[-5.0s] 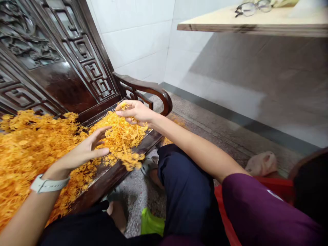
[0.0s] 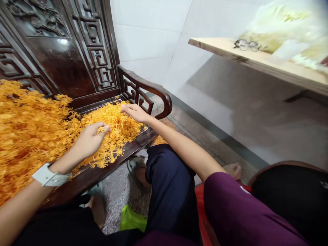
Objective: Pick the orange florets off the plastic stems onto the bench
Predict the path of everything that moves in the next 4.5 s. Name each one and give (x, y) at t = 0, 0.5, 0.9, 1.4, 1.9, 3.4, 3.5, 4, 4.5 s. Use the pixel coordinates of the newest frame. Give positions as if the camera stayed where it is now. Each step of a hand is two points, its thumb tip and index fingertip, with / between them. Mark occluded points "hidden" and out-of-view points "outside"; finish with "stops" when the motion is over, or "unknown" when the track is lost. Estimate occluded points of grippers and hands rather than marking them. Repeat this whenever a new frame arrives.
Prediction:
orange plastic stem with florets: (107, 142) (116, 134) (120, 139) (125, 148) (107, 130) (109, 135) (108, 134) (98, 121) (96, 120)
left hand: (111, 128)/(109, 133) (114, 132)/(118, 132) (123, 134)/(125, 140) (120, 137)/(130, 136) (105, 112)/(107, 115) (113, 121)/(112, 122) (107, 120)/(110, 120) (103, 114)/(104, 118) (95, 110)/(92, 112)

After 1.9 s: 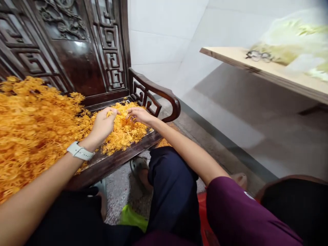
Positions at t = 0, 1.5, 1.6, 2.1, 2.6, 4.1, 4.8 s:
orange plastic stem with florets: (117, 128) (119, 133) (119, 132) (111, 120) (110, 119) (119, 126) (113, 134)
left hand: (118, 112)/(119, 114) (124, 121)/(123, 121) (119, 119)/(122, 120) (116, 113)/(117, 117) (108, 109)/(106, 111) (116, 110)/(119, 113) (119, 124)/(118, 128)
right hand: (129, 113)/(127, 115) (135, 106)/(134, 104) (133, 104)/(133, 105) (115, 122)/(120, 121) (118, 122)/(120, 120) (118, 123)/(124, 123) (136, 109)/(141, 113)

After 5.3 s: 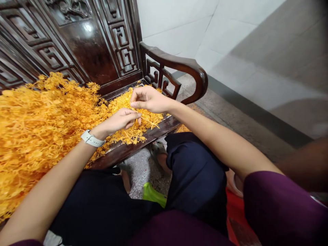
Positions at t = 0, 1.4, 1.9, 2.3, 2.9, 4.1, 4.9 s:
orange plastic stem with florets: (135, 122) (122, 133) (132, 120) (130, 108) (131, 106) (118, 133) (120, 131)
left hand: (142, 116)/(139, 124) (123, 127)/(110, 134) (137, 115)/(125, 125) (132, 108)/(124, 119) (133, 109)/(122, 121) (123, 126)/(108, 134) (120, 125)/(109, 134)
right hand: (130, 108)/(135, 105) (124, 106)/(130, 102) (140, 90)/(142, 86) (131, 89)/(133, 96) (129, 102)/(135, 103) (128, 114)/(134, 114) (122, 103)/(131, 113)

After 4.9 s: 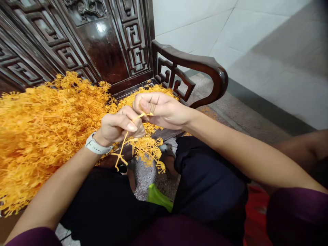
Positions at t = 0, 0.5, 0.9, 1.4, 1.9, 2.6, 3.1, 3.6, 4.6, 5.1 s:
orange plastic stem with florets: (134, 133) (123, 141) (134, 111) (138, 104) (128, 98) (137, 98) (141, 106) (144, 115) (143, 102) (145, 97)
left hand: (135, 127)/(123, 135) (120, 127)/(110, 136) (130, 85)/(124, 108) (132, 82)/(136, 98) (124, 76)/(131, 86) (144, 107)/(139, 102) (145, 106)/(140, 112) (149, 109)/(138, 116) (150, 108)/(147, 111) (152, 96)/(150, 104)
right hand: (139, 104)/(145, 114) (148, 88)/(154, 103) (150, 97)/(155, 94) (150, 92)/(151, 94) (142, 111)/(148, 111) (150, 102)/(154, 94) (158, 92)/(160, 93) (168, 81)/(168, 81) (148, 94)/(150, 99) (144, 76)/(151, 85)

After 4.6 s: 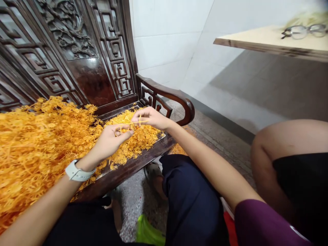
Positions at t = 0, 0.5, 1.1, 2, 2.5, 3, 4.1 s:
orange plastic stem with florets: (128, 128) (130, 124) (130, 134) (125, 137) (123, 136) (114, 133) (116, 129)
left hand: (135, 133)/(132, 135) (137, 123)/(135, 129) (131, 131)/(121, 139) (134, 129)/(131, 135) (132, 127)/(128, 131) (125, 127)/(125, 132) unknown
right hand: (133, 123)/(135, 126) (129, 108)/(135, 114) (131, 116)/(134, 119) (142, 111)/(142, 112) (130, 111)/(136, 116) (149, 108)/(149, 107) (121, 115)/(127, 122)

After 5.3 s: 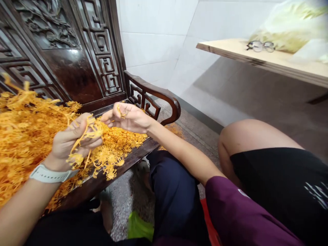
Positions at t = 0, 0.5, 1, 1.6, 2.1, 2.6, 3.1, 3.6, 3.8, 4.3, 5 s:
orange plastic stem with florets: (85, 137) (101, 133) (103, 134) (93, 134) (100, 124) (96, 123) (94, 130) (86, 144) (91, 132) (91, 122) (94, 123)
left hand: (93, 123)/(86, 133) (115, 126)/(107, 133) (114, 130)/(106, 136) (105, 127)/(98, 135) (111, 117)/(105, 125) (106, 117)/(103, 124) (111, 123)/(107, 128) (97, 134)/(95, 141) (101, 118)/(98, 126) (104, 119)/(104, 120) (109, 121)/(103, 130)
right hand: (117, 110)/(119, 117) (117, 111)/(115, 115) (116, 126)/(118, 125) (148, 81)/(146, 87) (111, 117)/(117, 120) (109, 119)/(116, 118) (109, 123)/(116, 122) (115, 137)/(119, 134) (114, 114)/(115, 111) (114, 111)/(114, 120) (107, 133)/(111, 130)

